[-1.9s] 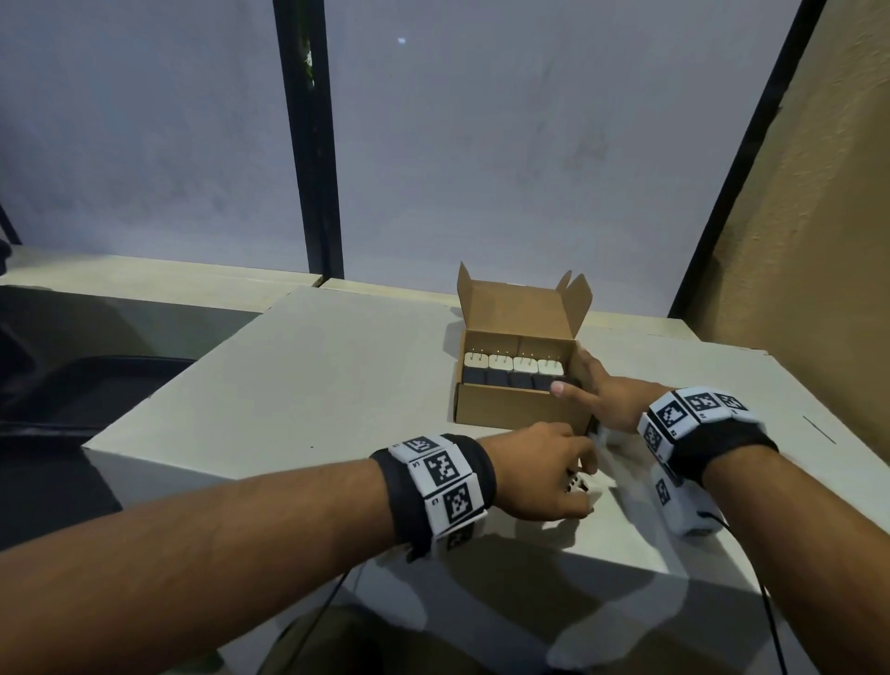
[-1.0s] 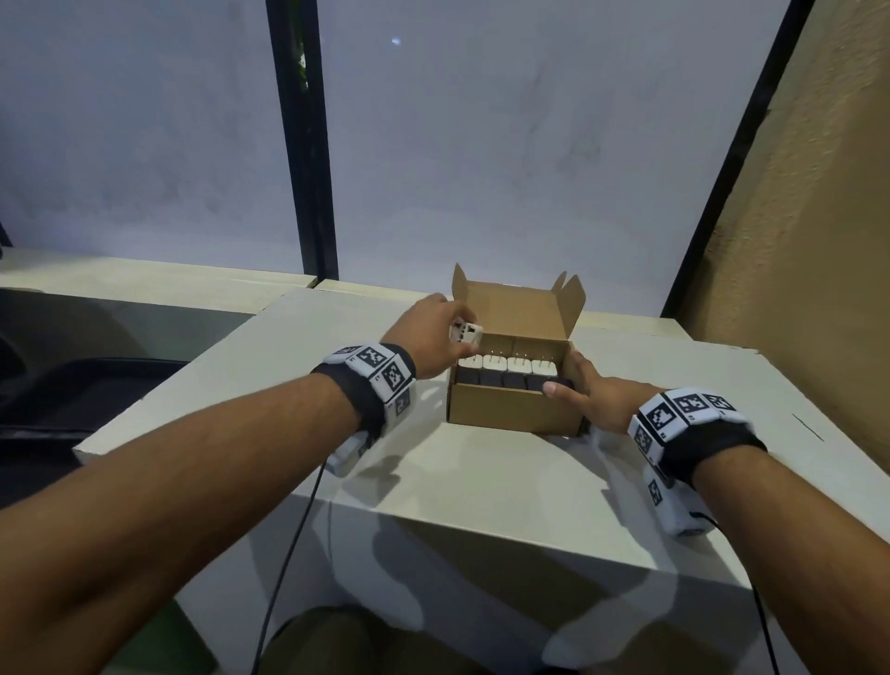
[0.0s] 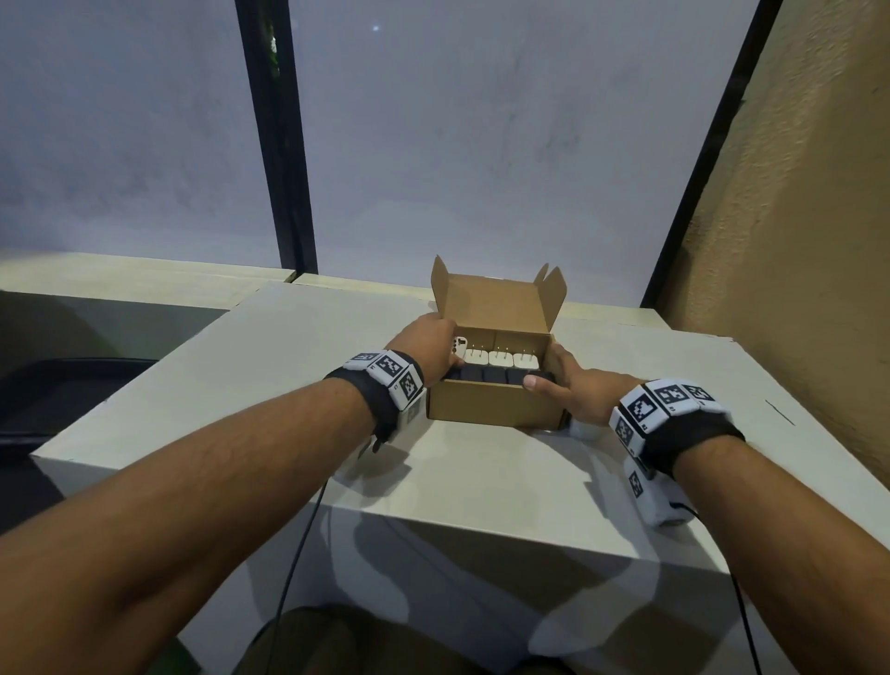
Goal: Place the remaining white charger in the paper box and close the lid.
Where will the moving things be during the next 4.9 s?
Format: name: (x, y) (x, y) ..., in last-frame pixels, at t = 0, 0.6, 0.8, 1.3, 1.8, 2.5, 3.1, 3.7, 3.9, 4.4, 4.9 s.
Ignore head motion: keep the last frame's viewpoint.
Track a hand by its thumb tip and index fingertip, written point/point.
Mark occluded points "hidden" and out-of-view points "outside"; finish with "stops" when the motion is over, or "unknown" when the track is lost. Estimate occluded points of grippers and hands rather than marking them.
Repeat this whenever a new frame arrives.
white plug charger: hidden (583, 425) (583, 425) (579, 417) (578, 419) (511, 325) (482, 340) (489, 348) stops
white plug charger: hidden hidden hidden hidden hidden (582, 401) (584, 398) (600, 383) (590, 344) (522, 342) (504, 347)
left hand: (465, 357)/(451, 341) (464, 360)/(443, 332) (464, 358)/(444, 337) (464, 360)/(443, 341) (461, 349)/(463, 315) (528, 345)/(522, 307) (502, 338)/(474, 330) (490, 354)/(479, 337) (477, 351)/(493, 326) (486, 355)/(490, 334) (488, 355)/(490, 333)
right hand: (518, 372)/(543, 342) (564, 399)/(570, 340) (573, 411)/(566, 388) (578, 431)/(573, 379) (585, 421)/(572, 403) (525, 334)/(519, 320) (573, 415)/(573, 378) (593, 401)/(589, 382) (575, 357)/(579, 334) (511, 342)/(520, 328) (500, 371)/(496, 337)

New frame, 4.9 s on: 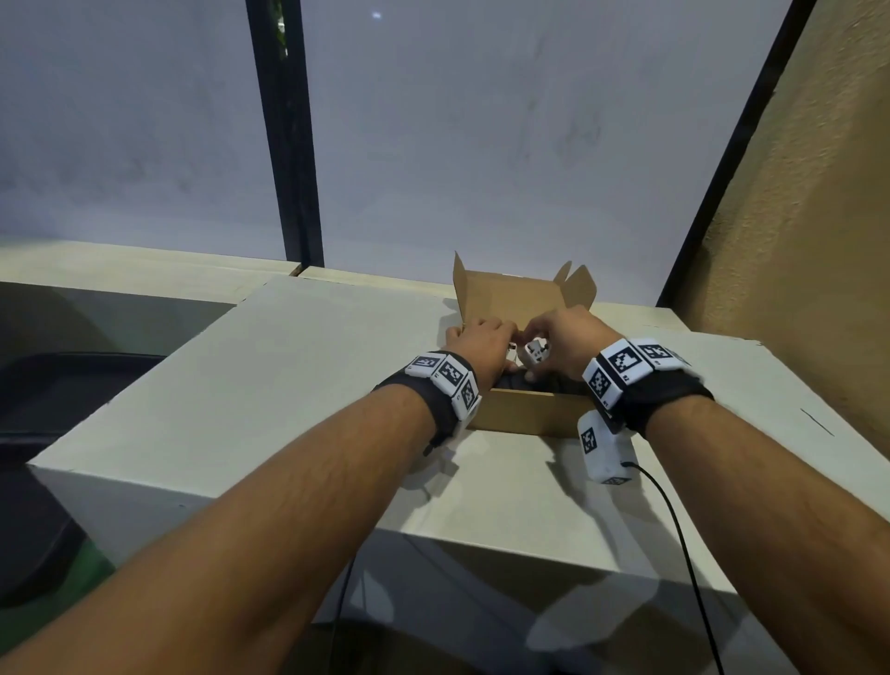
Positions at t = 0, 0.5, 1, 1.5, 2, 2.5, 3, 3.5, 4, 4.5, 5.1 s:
left hand: (514, 359)/(515, 335) (519, 359)/(512, 334) (518, 358)/(510, 333) (515, 358)/(514, 334) (457, 291)/(434, 264) (462, 318)/(435, 281) (427, 329)/(462, 285) (439, 357)/(463, 366) (468, 388)/(457, 390) (475, 412)/(449, 371) (466, 425)/(468, 366)
right hand: (528, 377)/(522, 340) (525, 366)/(525, 339) (519, 333)/(527, 329) (517, 350)/(537, 346) (592, 333)/(611, 310) (617, 358)/(602, 298) (654, 353)/(618, 305) (617, 380)/(573, 385) (597, 403)/(602, 402) (588, 426)/(605, 401) (589, 448)/(579, 370)

